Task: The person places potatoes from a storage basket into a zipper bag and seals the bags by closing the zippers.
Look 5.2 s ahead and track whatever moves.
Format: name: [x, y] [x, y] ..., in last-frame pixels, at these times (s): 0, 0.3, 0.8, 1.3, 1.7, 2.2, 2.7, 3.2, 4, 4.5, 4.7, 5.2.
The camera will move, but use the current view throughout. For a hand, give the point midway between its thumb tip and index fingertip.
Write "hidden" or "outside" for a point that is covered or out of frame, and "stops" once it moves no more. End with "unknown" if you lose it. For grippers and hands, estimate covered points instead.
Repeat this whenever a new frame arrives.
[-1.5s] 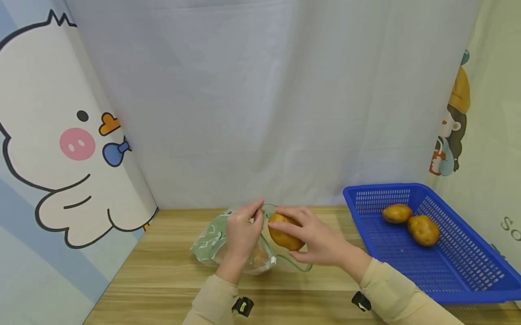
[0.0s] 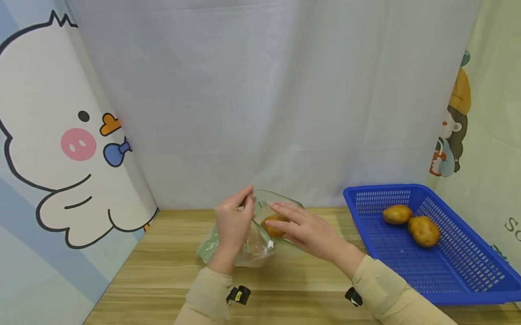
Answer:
smooth oval potato: [276, 225] [282, 253] stops
large lumpy potato: [423, 231] [423, 231] [423, 231] [423, 231] [423, 231] [423, 231] [420, 231] [415, 236] [384, 216] [344, 211] [328, 215] [300, 221]
right hand: [272, 226] [274, 226] [308, 203] [361, 180] [392, 188] [400, 206] [396, 218] [393, 228] [364, 213] [327, 208] [313, 212] [287, 222]

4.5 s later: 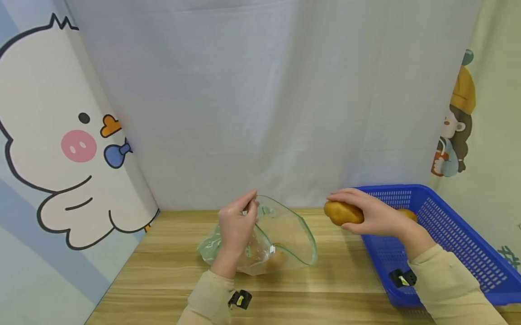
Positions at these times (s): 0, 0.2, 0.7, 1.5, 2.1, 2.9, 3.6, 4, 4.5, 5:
large lumpy potato: [344, 213] [327, 217] [299, 223] [273, 232] [260, 235] stops
right hand: [327, 210] [313, 213] [286, 223] [272, 225] [303, 212] [365, 186] [382, 199] [382, 209] [378, 213] [379, 220]

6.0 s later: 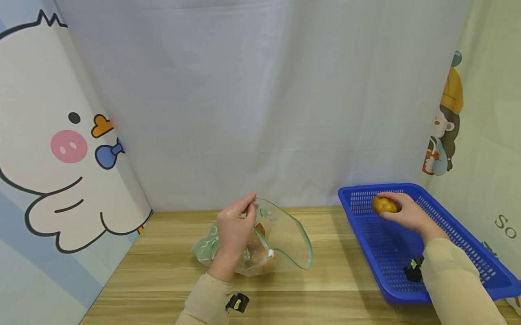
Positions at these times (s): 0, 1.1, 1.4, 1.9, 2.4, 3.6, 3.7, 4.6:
clear zipper bag with green monster print: [256, 240] [256, 239] [254, 238] [251, 238] [252, 236] [255, 228] [255, 228] [263, 233]
oblong golden potato: [385, 206] [303, 226] [286, 226] [261, 230] [258, 254] hidden hidden hidden
left hand: [251, 195] [251, 194] [250, 194] [246, 191] [243, 187] [241, 179] [241, 179] [231, 177]
right hand: [368, 203] [299, 229] [282, 231] [272, 224] [275, 220] [265, 227] [264, 226] [283, 190]

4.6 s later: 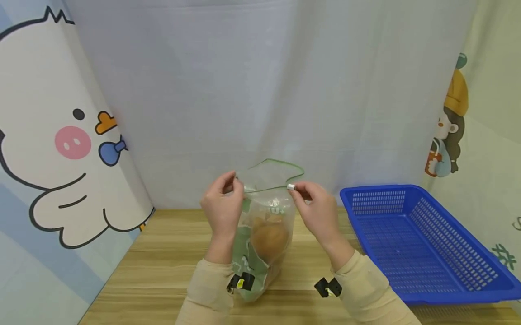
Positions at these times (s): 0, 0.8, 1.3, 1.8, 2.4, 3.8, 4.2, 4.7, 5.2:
clear zipper bag with green monster print: [265, 231] [273, 217] [273, 217] [272, 218] [273, 218] [282, 210] [286, 210] [286, 214] [287, 235]
left hand: [234, 176] [247, 163] [285, 153] [283, 154] [279, 156] [246, 160] [231, 160] [223, 162] [217, 170]
right hand: [285, 189] [291, 158] [286, 158] [282, 160] [285, 162] [319, 154] [331, 155] [337, 162] [353, 178]

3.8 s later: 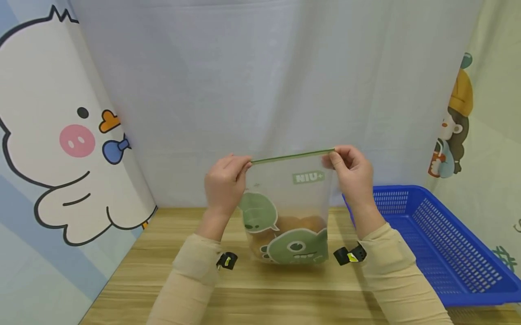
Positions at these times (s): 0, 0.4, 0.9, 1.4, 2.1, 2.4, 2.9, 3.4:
clear zipper bag with green monster print: [285, 209] [289, 209] [288, 214] [290, 235] [293, 259] [290, 252] [292, 249] [289, 253]
left hand: [249, 160] [234, 160] [226, 162] [220, 170] [224, 189] [233, 177] [243, 178] [245, 194]
right hand: [322, 154] [334, 156] [340, 162] [356, 178] [353, 192] [335, 180] [325, 184] [320, 197]

